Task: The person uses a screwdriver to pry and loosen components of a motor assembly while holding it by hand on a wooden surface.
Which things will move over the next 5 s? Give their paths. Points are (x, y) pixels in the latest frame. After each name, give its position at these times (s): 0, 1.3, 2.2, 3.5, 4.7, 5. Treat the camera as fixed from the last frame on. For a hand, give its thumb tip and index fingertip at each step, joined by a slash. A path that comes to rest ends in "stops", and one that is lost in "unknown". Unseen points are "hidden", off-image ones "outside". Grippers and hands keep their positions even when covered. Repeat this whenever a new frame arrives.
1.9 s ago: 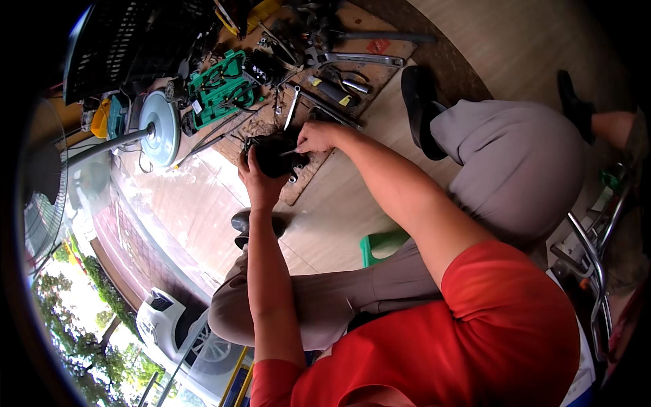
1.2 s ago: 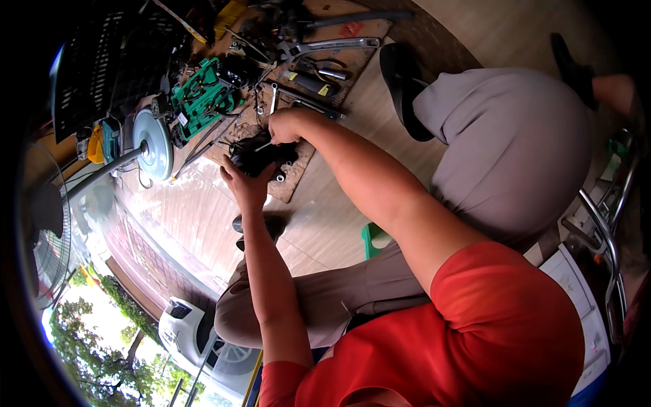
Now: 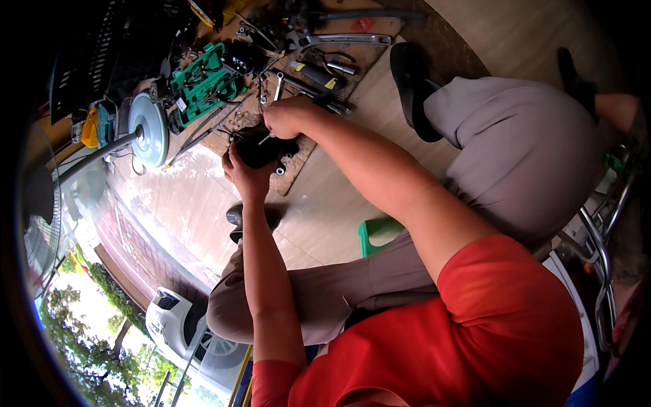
black compressor motor with round pulley: (258, 149) (261, 145) (259, 148) (263, 142) (265, 134) (265, 136)
blue-handled screwdriver: (267, 138) (276, 136) (287, 133) (293, 122) (300, 111) (298, 111)
left hand: (273, 161)/(234, 142) (274, 156)/(241, 134) (285, 158)/(240, 151) (288, 154)/(236, 151) stops
right hand: (274, 138)/(278, 132) (281, 135)/(285, 129) (287, 135)/(298, 133) (293, 124)/(308, 121) (296, 114)/(312, 114) (295, 115)/(309, 114)

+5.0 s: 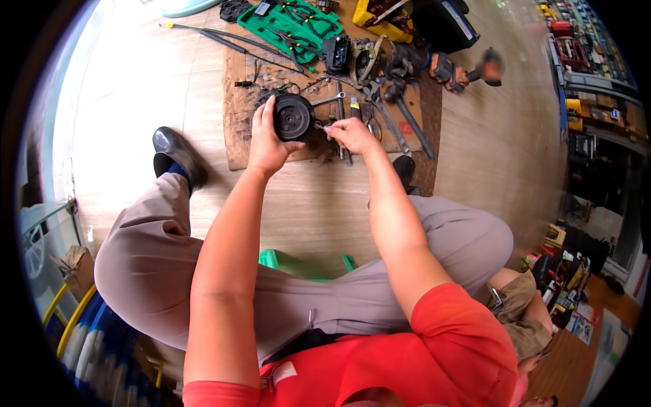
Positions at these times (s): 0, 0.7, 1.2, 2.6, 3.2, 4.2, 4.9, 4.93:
black compressor motor with round pulley: (291, 117) (289, 117) hidden (286, 115) (280, 117) (280, 114) (274, 116) (274, 115)
blue-handled screwdriver: (327, 129) (323, 129) (322, 130) (359, 127) (333, 124) (315, 123) (322, 139) (322, 138)
right hand: (324, 130)/(328, 139) (322, 130)/(326, 139) (321, 131)/(325, 140) (347, 113)/(347, 125) (325, 118)/(327, 131) (317, 126)/(319, 134) (307, 133)/(312, 137) (306, 134)/(311, 136)

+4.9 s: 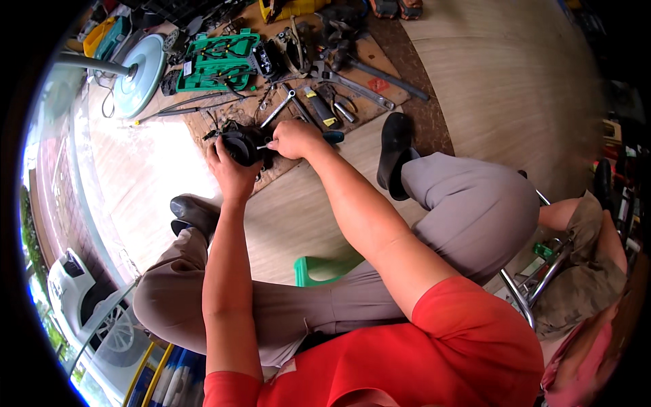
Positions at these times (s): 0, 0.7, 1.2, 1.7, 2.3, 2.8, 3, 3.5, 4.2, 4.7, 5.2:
blue-handled screwdriver: (290, 141) (274, 143) (277, 144) (275, 145) (276, 143) (275, 143) (276, 146) (277, 140) (279, 141) (296, 122) (273, 130)
right hand: (271, 146)/(280, 145) (275, 146)/(282, 144) (277, 145)/(283, 146) (276, 147)/(282, 149) (275, 147)/(282, 147) (275, 147)/(282, 147) (276, 147)/(283, 149) (276, 142)/(288, 145) (278, 142)/(290, 148) (295, 127)/(302, 133) (276, 133)/(280, 135)

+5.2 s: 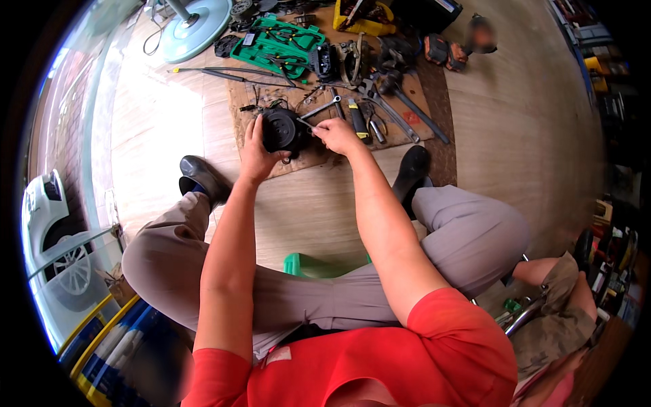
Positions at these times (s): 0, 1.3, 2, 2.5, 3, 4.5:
blue-handled screwdriver: (310, 126) (314, 127) (330, 153) (342, 144) (320, 116) (340, 150)
left hand: (285, 153)/(259, 114) (293, 151)/(263, 117) (300, 145)/(267, 113) (288, 138)/(266, 140) (285, 141)/(274, 138) (292, 135)/(278, 139)
right hand: (312, 129)/(314, 133) (314, 129)/(318, 131) (309, 117)/(313, 117) (308, 116)/(315, 114) (308, 123)/(315, 114) (308, 119)/(326, 116)

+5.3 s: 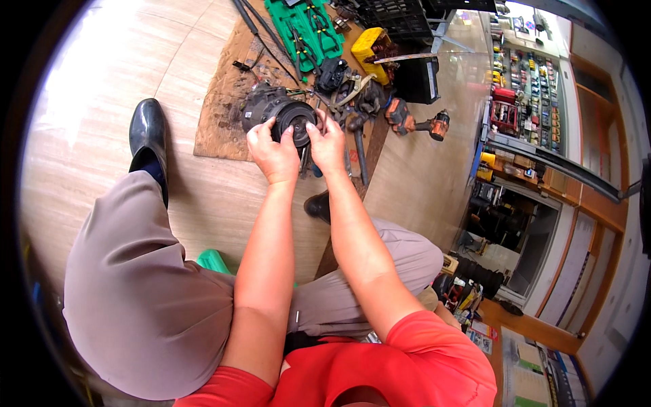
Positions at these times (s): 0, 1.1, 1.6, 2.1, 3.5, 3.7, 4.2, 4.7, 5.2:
blue-handled screwdriver: (317, 163) (326, 164) (326, 166) (308, 174) (315, 127) (311, 155) (319, 142) stops
long dark metal pry bar: (341, 136) (341, 136) (341, 136) (341, 136) (341, 136) (341, 136) (349, 177) (352, 158) (324, 134)
left hand: (289, 129)/(273, 119) (287, 129)/(269, 124) (287, 126)/(275, 113) (286, 122)/(278, 103) (297, 147)/(268, 107) (299, 148)/(277, 108) (302, 146)/(283, 108) (294, 148)/(288, 102) (293, 150)/(291, 104)
right hand: (308, 126)/(318, 112) (306, 124)/(319, 121) (306, 128)/(317, 126) (310, 132)/(310, 140) (307, 132)/(306, 133) (307, 131)/(309, 134) (335, 156)/(335, 155) (324, 181)/(320, 183) (306, 164)/(305, 164)

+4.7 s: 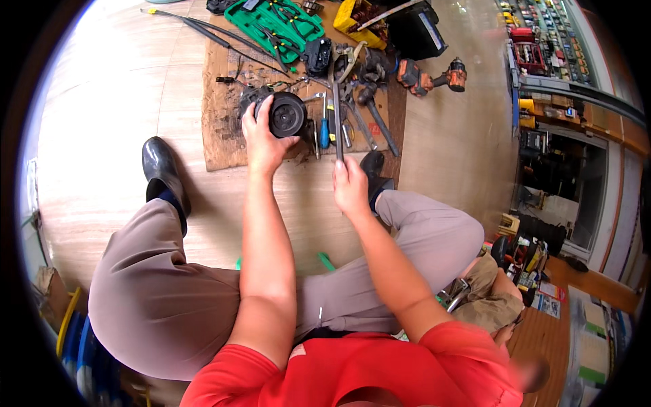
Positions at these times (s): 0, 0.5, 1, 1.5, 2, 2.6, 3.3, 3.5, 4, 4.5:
long dark metal pry bar: (339, 132) (302, 115) (299, 117) (299, 113) (298, 116) (295, 116) (305, 121) (302, 134) (302, 126) (296, 122)
right hand: (335, 163)/(334, 166) (312, 151)/(314, 151) (314, 154)/(317, 151) (314, 150)/(317, 148) (313, 152)/(317, 149) (311, 148)/(316, 147) (312, 148)/(309, 153) (309, 147)/(302, 154) (311, 144)/(304, 151) (305, 147)/(309, 150)

